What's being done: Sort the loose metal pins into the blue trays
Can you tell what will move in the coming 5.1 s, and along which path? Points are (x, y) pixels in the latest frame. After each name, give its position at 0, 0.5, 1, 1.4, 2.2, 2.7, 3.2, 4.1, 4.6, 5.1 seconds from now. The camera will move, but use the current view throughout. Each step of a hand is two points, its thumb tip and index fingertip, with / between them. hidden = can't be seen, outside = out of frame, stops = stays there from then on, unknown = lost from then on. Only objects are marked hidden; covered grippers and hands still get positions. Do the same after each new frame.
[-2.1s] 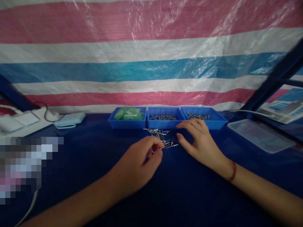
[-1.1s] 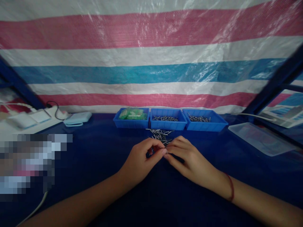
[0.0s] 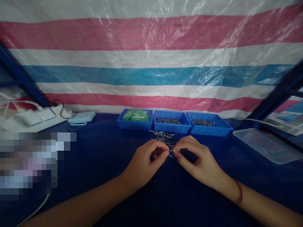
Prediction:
silver metal pin: (173, 151) (185, 131) hidden hidden hidden hidden hidden hidden hidden hidden
silver metal pin: hidden (169, 155) (171, 158) (170, 152) (170, 151) (170, 151) (176, 149) hidden hidden hidden
silver metal pin: hidden hidden hidden hidden (191, 185) hidden hidden (189, 185) (182, 171) (174, 157)
left hand: (167, 152)/(169, 152) (164, 152)/(168, 144) (166, 156)/(168, 157) (168, 153)/(169, 148) (168, 152)/(170, 151) (167, 152)/(171, 148) (171, 157)/(172, 147) (186, 186)/(191, 185) (175, 163)/(179, 166) (170, 159)/(175, 160)
right hand: (177, 153)/(173, 153) (194, 133)/(191, 134) (190, 133)/(188, 130) (173, 156)/(169, 160) (173, 156)/(169, 159) (174, 154)/(171, 154) (181, 152)/(179, 152) (190, 135)/(187, 126) (180, 157)/(171, 154) (173, 160)/(171, 158)

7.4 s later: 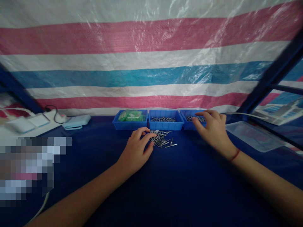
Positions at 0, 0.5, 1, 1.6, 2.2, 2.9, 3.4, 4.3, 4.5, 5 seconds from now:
silver metal pin: hidden hidden (154, 150) (159, 150) (165, 150) (165, 150) (161, 148) hidden hidden hidden
left hand: (153, 142)/(158, 136) (153, 147)/(155, 140) (155, 148)/(153, 146) (161, 160)/(160, 161) (164, 154)/(166, 153) (166, 155)/(168, 158) (163, 151)/(163, 150) (164, 150)/(167, 146) (166, 148)/(164, 146) (162, 143)/(163, 146)
right hand: (194, 118)/(195, 115) (175, 139)/(172, 136) (172, 144)/(168, 143) (171, 145)/(167, 144) (169, 147)/(167, 149) (167, 151)/(165, 152) (167, 149)/(165, 148) (185, 126)/(184, 124) (179, 136)/(174, 134) (170, 145)/(166, 144)

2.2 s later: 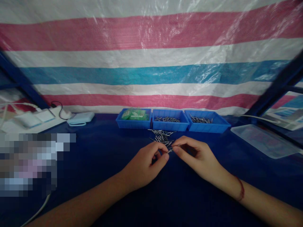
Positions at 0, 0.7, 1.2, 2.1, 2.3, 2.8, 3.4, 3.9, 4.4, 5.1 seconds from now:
silver metal pin: hidden hidden hidden hidden hidden (171, 144) (172, 144) (172, 144) (172, 142) (182, 128)
left hand: (168, 155)/(169, 154) (170, 156)/(172, 159) (167, 152)/(166, 151) (167, 151)/(171, 147) (170, 149)/(168, 147) (166, 143)/(166, 146) (169, 142)/(170, 142) (170, 141)/(172, 142) (170, 141)/(172, 140) (170, 145)/(172, 137)
right hand: (173, 149)/(171, 150) (171, 152)/(169, 153) (171, 150)/(169, 149) (191, 127)/(189, 125) (183, 137)/(179, 135) (174, 146)/(170, 145) (174, 147)/(168, 149) (173, 148)/(170, 150) (175, 145)/(173, 147) (190, 129)/(188, 130)

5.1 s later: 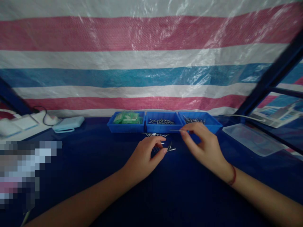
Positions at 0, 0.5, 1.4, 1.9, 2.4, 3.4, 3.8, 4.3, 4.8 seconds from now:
silver metal pin: (171, 150) (170, 151) (166, 145) (166, 147) (161, 147) hidden hidden hidden hidden
left hand: (165, 150)/(166, 141) (167, 156)/(170, 156) (165, 150)/(168, 144) (166, 149)/(166, 150) (163, 148)/(163, 148) (163, 148)/(164, 150) (164, 149)/(166, 143) (164, 148)/(165, 149) (163, 147)/(166, 147)
right hand: (183, 132)/(181, 133) (192, 122)/(194, 115) (170, 146)/(167, 145) (169, 148)/(167, 147) (169, 148)/(167, 146) (177, 137)/(176, 140) (169, 152)/(167, 155) (168, 154)/(166, 156) (169, 152)/(168, 154)

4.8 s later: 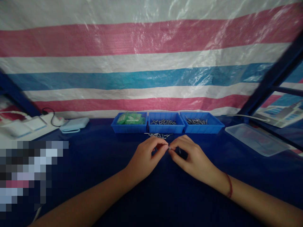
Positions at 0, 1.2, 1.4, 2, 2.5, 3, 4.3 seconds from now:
silver metal pin: (169, 148) (183, 126) hidden hidden hidden hidden hidden
silver metal pin: (180, 150) (180, 150) (180, 150) (181, 149) (173, 137) (174, 140) (172, 142)
left hand: (166, 147)/(168, 147) (165, 146)/(168, 136) (169, 154)/(174, 149) (182, 159)/(184, 156) (169, 143)/(172, 143) (172, 144)/(174, 143) (171, 145)/(173, 145)
right hand: (171, 151)/(170, 153) (190, 129)/(188, 133) (202, 118)/(202, 119) (187, 129)/(185, 128) (182, 139)/(177, 137) (177, 138)/(175, 140) (176, 143)/(174, 143)

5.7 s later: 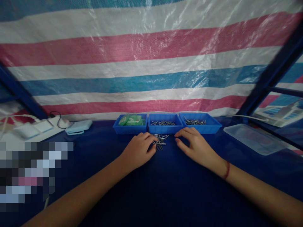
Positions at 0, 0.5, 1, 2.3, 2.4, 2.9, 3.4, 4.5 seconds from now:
silver metal pin: hidden (165, 146) (166, 150) (166, 150) (167, 149) (185, 121) hidden hidden
silver metal pin: hidden hidden hidden hidden hidden hidden (146, 153) (165, 153)
left hand: (155, 145)/(159, 142) (158, 146)/(160, 147) (163, 148)/(165, 149) (163, 149)/(167, 149) (162, 148)/(166, 147) (154, 142)/(159, 136) (146, 149)/(150, 151) (163, 150)/(165, 150)
right hand: (177, 139)/(173, 138) (168, 151)/(165, 149) (165, 155)/(165, 161) (166, 154)/(165, 158) (168, 151)/(165, 154) (190, 126)/(187, 126) (187, 128)/(186, 122) (165, 158)/(163, 162)

